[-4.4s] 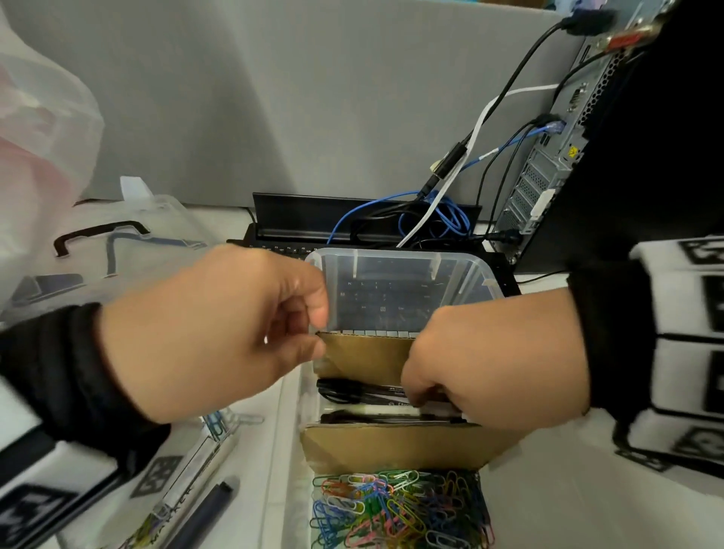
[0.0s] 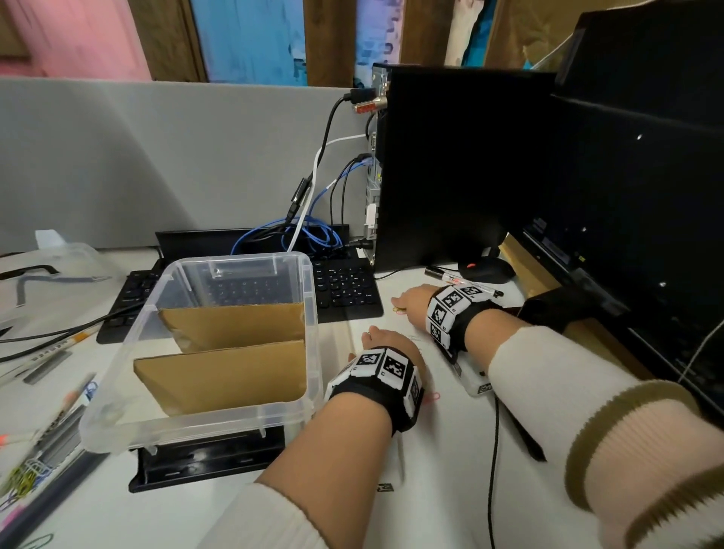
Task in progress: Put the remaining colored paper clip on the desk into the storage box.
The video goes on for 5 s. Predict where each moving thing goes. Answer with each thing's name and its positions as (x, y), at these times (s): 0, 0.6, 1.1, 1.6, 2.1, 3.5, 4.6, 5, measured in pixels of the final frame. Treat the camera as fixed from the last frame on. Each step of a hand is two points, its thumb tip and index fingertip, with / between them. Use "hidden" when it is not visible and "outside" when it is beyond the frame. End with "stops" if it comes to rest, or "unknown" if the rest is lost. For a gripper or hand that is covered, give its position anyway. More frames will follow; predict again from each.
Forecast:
bunch of green, blue and pink paper clips: hidden hidden hidden (307, 523) (309, 529) (283, 497) (257, 458) (211, 370)
blue and white paper clips: hidden hidden hidden outside outside (341, 528) (341, 512) (339, 514)
left hand: (411, 370)/(383, 335) (423, 407)/(421, 376) (338, 503)/(351, 489) outside/(283, 481) outside/(319, 507) (280, 503)/(279, 500) (261, 478)/(246, 476) (213, 379)/(202, 377)
right hand: (407, 304)/(403, 296) (424, 371)/(427, 368) (382, 483)/(374, 474) (368, 529)/(362, 494) (340, 534)/(340, 527) (357, 482)/(361, 487) (356, 487)/(359, 483) (359, 488)/(364, 489)

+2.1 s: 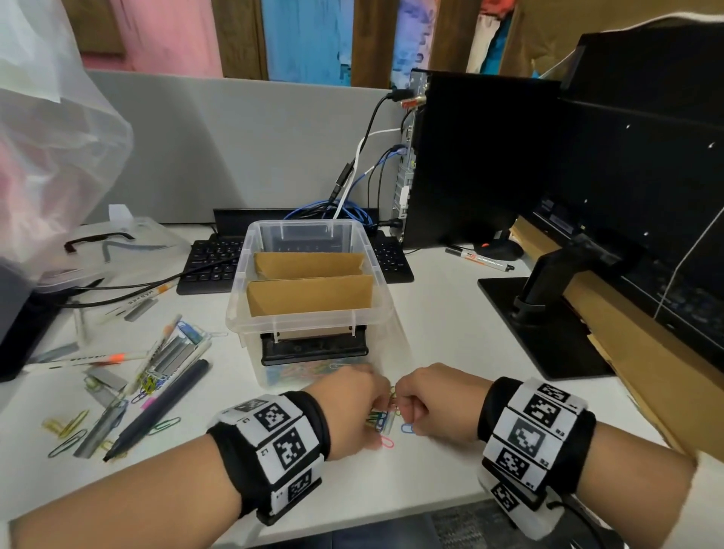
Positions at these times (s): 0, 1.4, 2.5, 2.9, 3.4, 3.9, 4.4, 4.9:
bunch of green, blue and pink paper clips: (377, 420) (354, 398) (369, 326) (309, 290) hidden hidden hidden hidden
blue and white paper clips: (407, 428) (409, 407) (406, 399) (406, 399) (365, 265) hidden hidden hidden
pink and red paper clips: (371, 402) (371, 402) (371, 402) (371, 402) (371, 402) (368, 399) (364, 418) (360, 426)
left hand: (388, 436)/(384, 403) (355, 398)/(354, 396) (380, 331)/(367, 331) (314, 293)/(306, 292) (363, 333)/(367, 338) (367, 405)/(384, 379) (344, 407)/(365, 400) (356, 411)/(352, 402)
right hand: (402, 421)/(402, 416) (411, 389)/(415, 391) (409, 394)/(412, 391) (411, 395)/(417, 393) (366, 276)/(370, 268) (419, 388)/(410, 391) (425, 415)/(415, 421) (422, 417)/(410, 419)

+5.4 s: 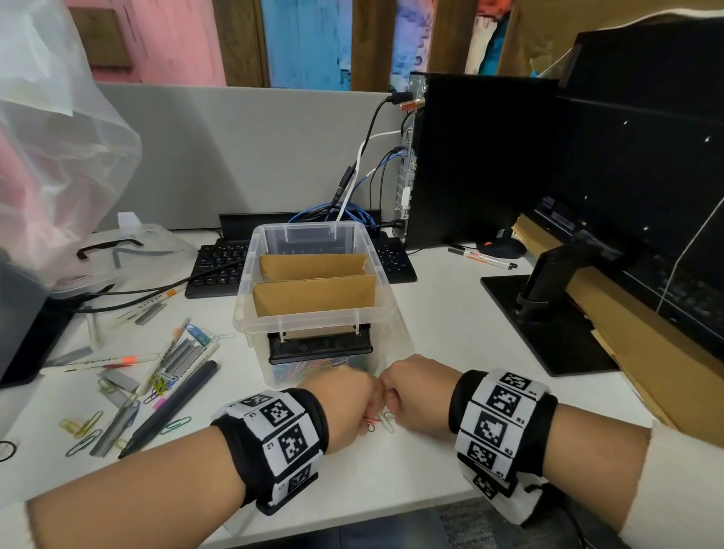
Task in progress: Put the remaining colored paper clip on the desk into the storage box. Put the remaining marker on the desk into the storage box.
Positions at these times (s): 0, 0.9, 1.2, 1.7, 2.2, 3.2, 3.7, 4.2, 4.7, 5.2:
clear plastic storage box: (315, 299) (315, 299) (315, 299) (315, 299) (315, 299) (313, 290) (311, 287) stops
pink and red paper clips: (370, 423) (378, 432) (386, 430) (357, 430) (363, 424) hidden hidden hidden hidden hidden
yellow and white paper clips: (387, 419) (392, 384) (394, 374) (396, 405) (407, 382) hidden hidden hidden hidden hidden
white and orange marker with black cap: (481, 257) (481, 257) (481, 257) (481, 257) (481, 257) (481, 257) (454, 256) (436, 255) (462, 241) (454, 242)
left hand: (362, 416)/(372, 411) (367, 417)/(380, 413) (378, 413)/(392, 412) (350, 420)/(352, 411) (348, 414)/(362, 414) (296, 258)/(278, 230) (288, 259)/(270, 230) (295, 251)/(271, 230) (296, 255)/(273, 225) (294, 254)/(273, 222)
right hand: (397, 397)/(398, 406) (395, 386)/(392, 394) (394, 402)/(384, 378) (409, 398)/(400, 398) (424, 374)/(421, 381) (455, 237)/(453, 239) unknown

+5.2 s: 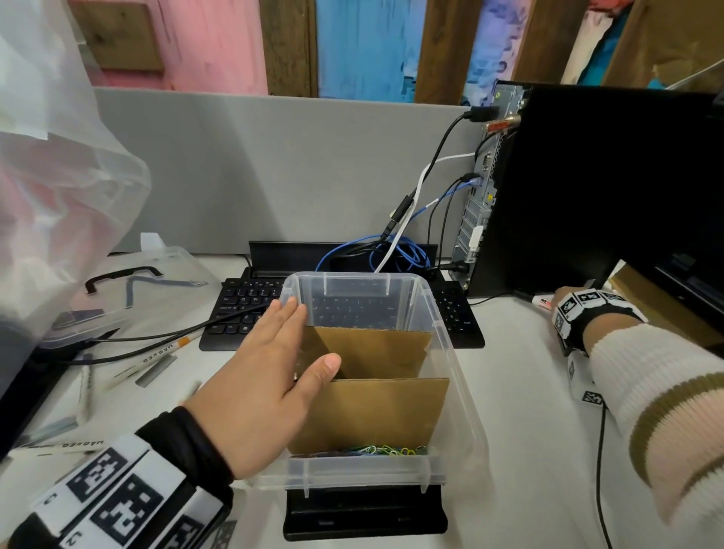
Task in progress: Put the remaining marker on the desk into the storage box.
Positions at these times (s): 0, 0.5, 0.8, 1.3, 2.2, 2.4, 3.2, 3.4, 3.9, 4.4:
clear plastic storage box: (362, 394) (362, 396) (361, 398) (370, 420) (370, 394) (370, 396) (379, 440) (383, 449) (379, 447) (377, 442)
cardboard divider: (368, 352) (368, 352) (368, 352) (368, 352) (368, 352) (368, 352) (368, 352) (368, 352) (368, 352) (408, 416)
white and orange marker with black cap: (539, 300) (547, 264) (595, 159) (404, 267) (363, 311) (352, 331) (350, 391) (349, 406) (348, 446) (348, 446)
thin green and black pen: hidden (565, 294) (585, 211) (493, 335) hidden hidden hidden hidden (391, 444) (391, 444)
left hand: (339, 350)/(312, 282) (344, 350)/(315, 288) (340, 361)/(313, 290) (392, 313)/(357, 249) (296, 338)/(297, 305) (299, 338)/(298, 304) (308, 376)/(331, 326) (263, 415)/(306, 376) (267, 392)/(289, 322) (280, 387)/(300, 307)
right hand: (552, 298)/(558, 289) (553, 293)/(559, 292) (561, 197)/(562, 201) (397, 320)/(412, 327) (369, 325)/(387, 328) (352, 343)/(358, 337) (428, 328)/(430, 321) (482, 338)/(461, 343) (477, 367)/(450, 354) (399, 419)/(389, 388)

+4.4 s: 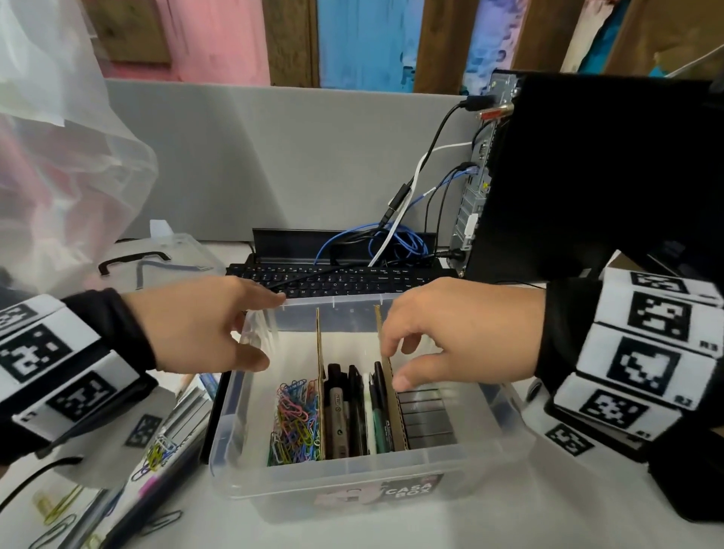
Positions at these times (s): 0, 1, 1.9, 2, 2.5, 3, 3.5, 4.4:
clear plastic storage box: (364, 410) (366, 396) (383, 399) (396, 392) (419, 368) (361, 411) (422, 370) (345, 395)
cardboard divider: (389, 383) (406, 391) (319, 408) stops
left hand: (274, 357)/(296, 286) (281, 356)/(302, 288) (273, 428)/(292, 317) (287, 420)/(306, 312) (301, 314)/(309, 297) (100, 409)/(103, 399) (334, 401)/(355, 336) (266, 343)/(255, 342)
right hand: (380, 384)/(374, 358) (395, 394)/(390, 374) (488, 364)/(471, 302) (497, 357)/(486, 297) (506, 315)/(515, 296) (277, 357)/(287, 353) (520, 324)/(514, 306) (378, 455)/(403, 449)

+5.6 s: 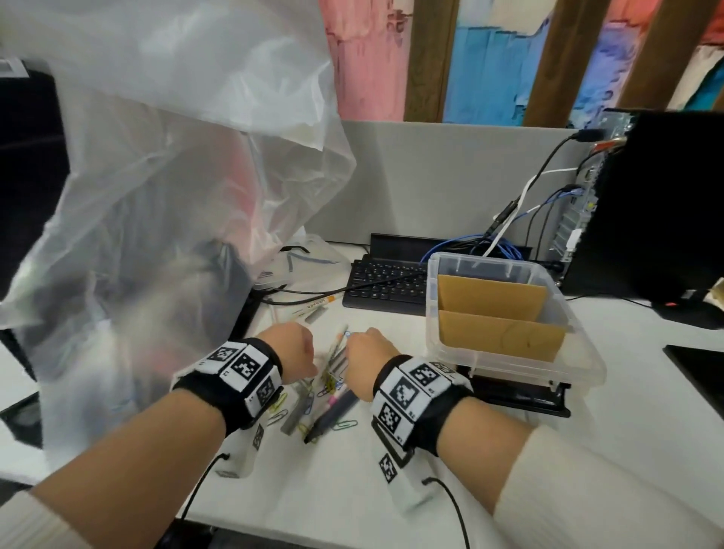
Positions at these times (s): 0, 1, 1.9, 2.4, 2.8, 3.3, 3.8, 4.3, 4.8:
silver staple strip: hidden hidden (294, 385) (299, 380) (309, 341) (439, 298) (477, 314) stops
silver staple strip: hidden hidden hidden (331, 348) (338, 307) (476, 264) (515, 293) (519, 300) (516, 302)
left hand: (313, 365)/(309, 363) (302, 388)/(299, 383) (305, 362)/(303, 356) (311, 359)/(307, 352) (320, 322)/(317, 315) (457, 274)/(459, 267) (504, 306)/(505, 290) (503, 308)/(505, 293) (506, 309)/(507, 300)
right hand: (351, 364)/(352, 348) (338, 368)/(346, 347) (343, 359)/(345, 347) (343, 344)/(339, 338) (339, 298)/(337, 286) (492, 255)/(496, 250) (528, 286)/(531, 277) (517, 307)/(529, 278) (515, 307)/(527, 289)

